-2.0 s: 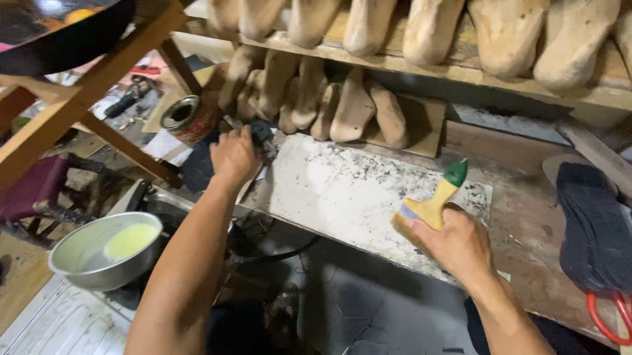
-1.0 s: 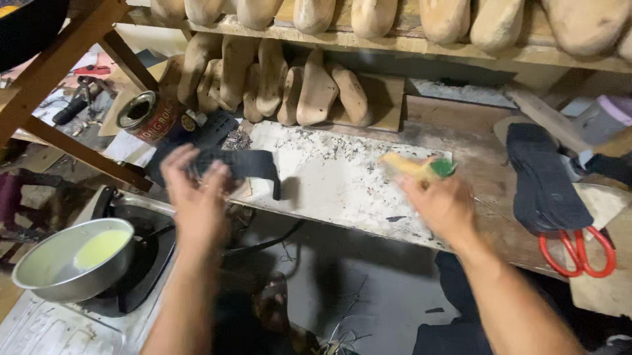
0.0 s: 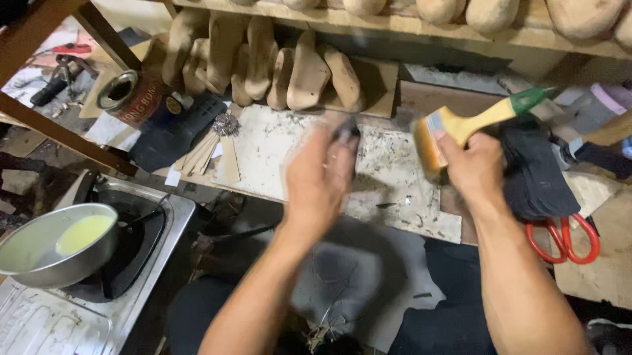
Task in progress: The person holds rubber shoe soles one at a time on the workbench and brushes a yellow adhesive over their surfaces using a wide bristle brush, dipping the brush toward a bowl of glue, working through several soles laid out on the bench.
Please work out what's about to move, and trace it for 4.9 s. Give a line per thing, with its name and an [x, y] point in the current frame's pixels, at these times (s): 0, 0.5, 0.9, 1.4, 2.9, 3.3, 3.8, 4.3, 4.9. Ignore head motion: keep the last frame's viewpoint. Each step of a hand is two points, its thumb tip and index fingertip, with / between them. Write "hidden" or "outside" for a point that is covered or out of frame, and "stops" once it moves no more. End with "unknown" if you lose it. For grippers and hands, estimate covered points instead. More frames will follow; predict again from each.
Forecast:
wide yellow brush with green tip: [460, 127] [416, 146] [392, 131] [360, 187] [375, 203] [360, 217] [370, 196] [372, 181] [353, 256]
black rubber shoe sole: [346, 133] [344, 198] [345, 200] [348, 187] [365, 177] [366, 179] [376, 160] [349, 204] [335, 194]
left hand: [343, 156]/[343, 149] [317, 247]/[313, 226] [310, 251]/[309, 230] [316, 241]/[315, 223] [327, 229]/[324, 216] [330, 231]/[323, 212] [326, 225]/[323, 208] [332, 223]/[331, 206] [321, 220]/[332, 215]
right hand: [440, 136]/[443, 140] [394, 164]/[396, 156] [378, 152]/[382, 146] [352, 188]/[353, 171] [351, 229]/[358, 230] [354, 226]/[359, 217] [354, 206]/[357, 197] [356, 202]/[360, 193] [347, 259]/[345, 243]

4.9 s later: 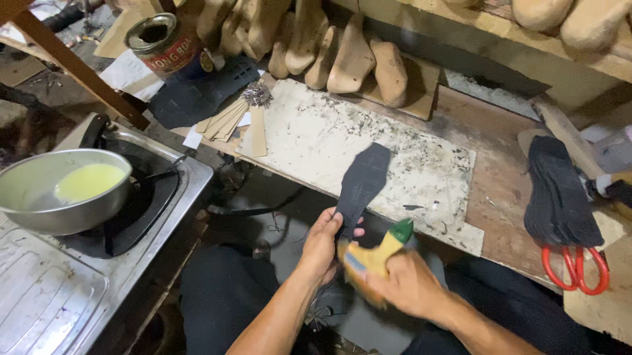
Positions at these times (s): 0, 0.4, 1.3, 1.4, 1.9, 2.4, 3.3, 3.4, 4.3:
wide yellow brush with green tip: [375, 258] [395, 237] [364, 274] [383, 250] [407, 162] [461, 137] [410, 152] [444, 128] [378, 208]
black rubber shoe sole: [359, 192] [358, 190] [352, 197] [352, 194] [356, 214] [380, 189] [370, 204] [372, 197] [377, 180]
left hand: [341, 215]/[352, 212] [336, 210]/[360, 209] [326, 203]/[356, 210] [326, 204]/[356, 212] [330, 211]/[360, 225] [341, 229]/[342, 213] [344, 238]/[333, 205] [339, 237]/[331, 205] [320, 218]/[329, 198]
right hand: [370, 260]/[367, 244] [374, 258]/[370, 244] [362, 277]/[353, 255] [361, 270]/[353, 248] [384, 180]/[392, 175] [434, 146]/[439, 146] [399, 170]/[403, 165] [423, 143]/[429, 139] [363, 218]/[367, 214]

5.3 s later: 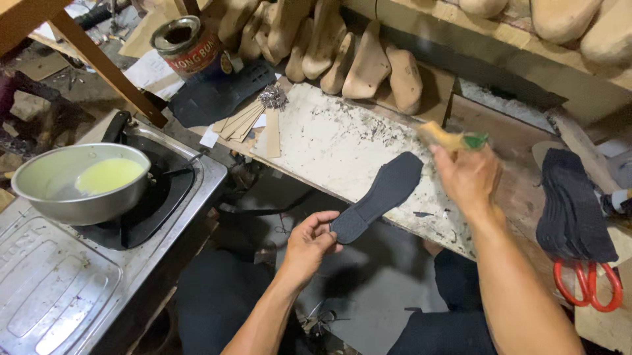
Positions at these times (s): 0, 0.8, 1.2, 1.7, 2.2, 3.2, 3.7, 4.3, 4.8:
wide yellow brush with green tip: [449, 140] [462, 146] [446, 162] [414, 153] [377, 221] [381, 248] [372, 247] [392, 210] [377, 245]
black rubber shoe sole: [381, 195] [379, 196] [361, 196] [361, 202] [377, 186] [381, 187] stops
left hand: [334, 233]/[338, 216] [342, 246]/[343, 216] [333, 222]/[341, 214] [332, 232]/[333, 214] [330, 233]/[333, 213] [337, 232]/[340, 212] stops
right hand: [433, 147]/[444, 149] [444, 155]/[450, 153] [417, 173]/[418, 166] [409, 161]/[415, 157] [373, 225]/[375, 215] [373, 263]/[380, 257] [383, 252]/[383, 242] [386, 224]/[390, 216] [372, 255]/[374, 243]

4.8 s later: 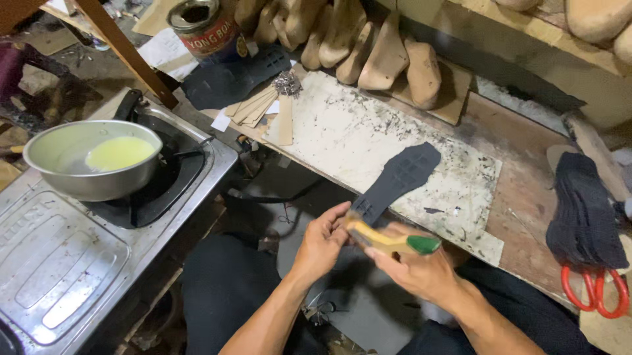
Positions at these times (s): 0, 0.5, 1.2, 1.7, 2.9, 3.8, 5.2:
wide yellow brush with green tip: [385, 241] [407, 196] [418, 171] [472, 165] [464, 186] [464, 186] [465, 164]
black rubber shoe sole: [395, 181] [396, 185] [367, 226] [386, 250] [420, 312] outside outside
left hand: [346, 226]/[349, 204] [343, 229]/[348, 208] [333, 233]/[342, 212] [330, 231]/[343, 225] [287, 210]/[288, 210] [327, 233]/[327, 232] [317, 149]/[315, 138]
right hand: [380, 250]/[383, 239] [403, 201]/[408, 195] [407, 187]/[413, 182] [458, 171]/[461, 176] [365, 282]/[359, 255] [618, 270]/[622, 262] [444, 180]/[499, 148]

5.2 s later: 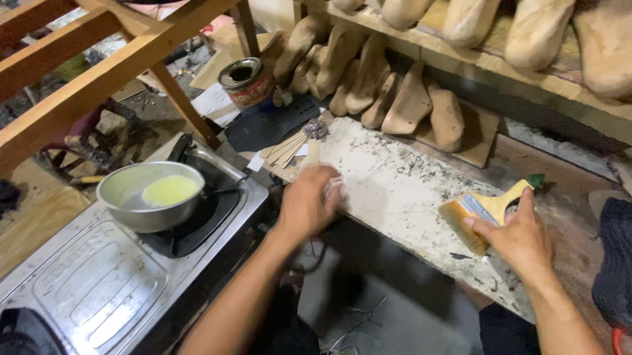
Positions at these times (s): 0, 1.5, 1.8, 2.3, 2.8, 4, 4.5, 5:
wide yellow brush with green tip: [491, 207] [482, 210] [446, 195] [448, 214] [420, 268] [418, 298] [445, 280] [447, 284]
black rubber shoe sole: [274, 123] [392, 237] [388, 240] [388, 251] [404, 234] [421, 233] [428, 234] [427, 232]
left hand: [336, 190]/[335, 181] [359, 258]/[367, 242] [353, 267]/[361, 249] [352, 270]/[369, 257] [359, 270]/[372, 259] [371, 262]/[377, 246] [371, 270]/[377, 253] [374, 269]/[378, 248]
right hand: [469, 222]/[529, 191] [465, 221]/[467, 224] [429, 202]/[436, 199] [431, 217]/[434, 204] [408, 277]/[410, 268] [408, 298]/[410, 280] [415, 289]/[415, 288] [409, 293]/[412, 288]

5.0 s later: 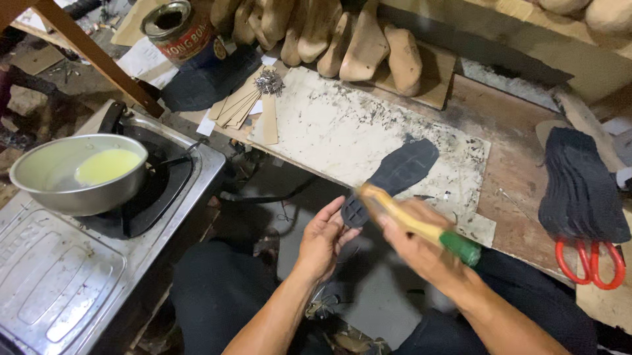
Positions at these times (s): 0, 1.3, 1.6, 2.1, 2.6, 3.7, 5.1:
wide yellow brush with green tip: [410, 220] [410, 179] [387, 193] [424, 137] [377, 195] [432, 117] [452, 113]
black rubber shoe sole: [391, 177] [382, 183] [388, 173] [375, 186] [382, 173] [373, 179] [381, 174]
left hand: [342, 219]/[345, 199] [339, 221]/[342, 203] [341, 223]/[344, 203] [340, 222]/[340, 201] [342, 216]/[345, 201] [331, 219]/[330, 197] [338, 208]/[338, 199]
right hand: [375, 235]/[378, 229] [396, 189]/[398, 177] [383, 200]/[386, 185] [411, 151]/[417, 151] [371, 203]/[374, 194] [414, 127]/[428, 131] [423, 130]/[434, 132]

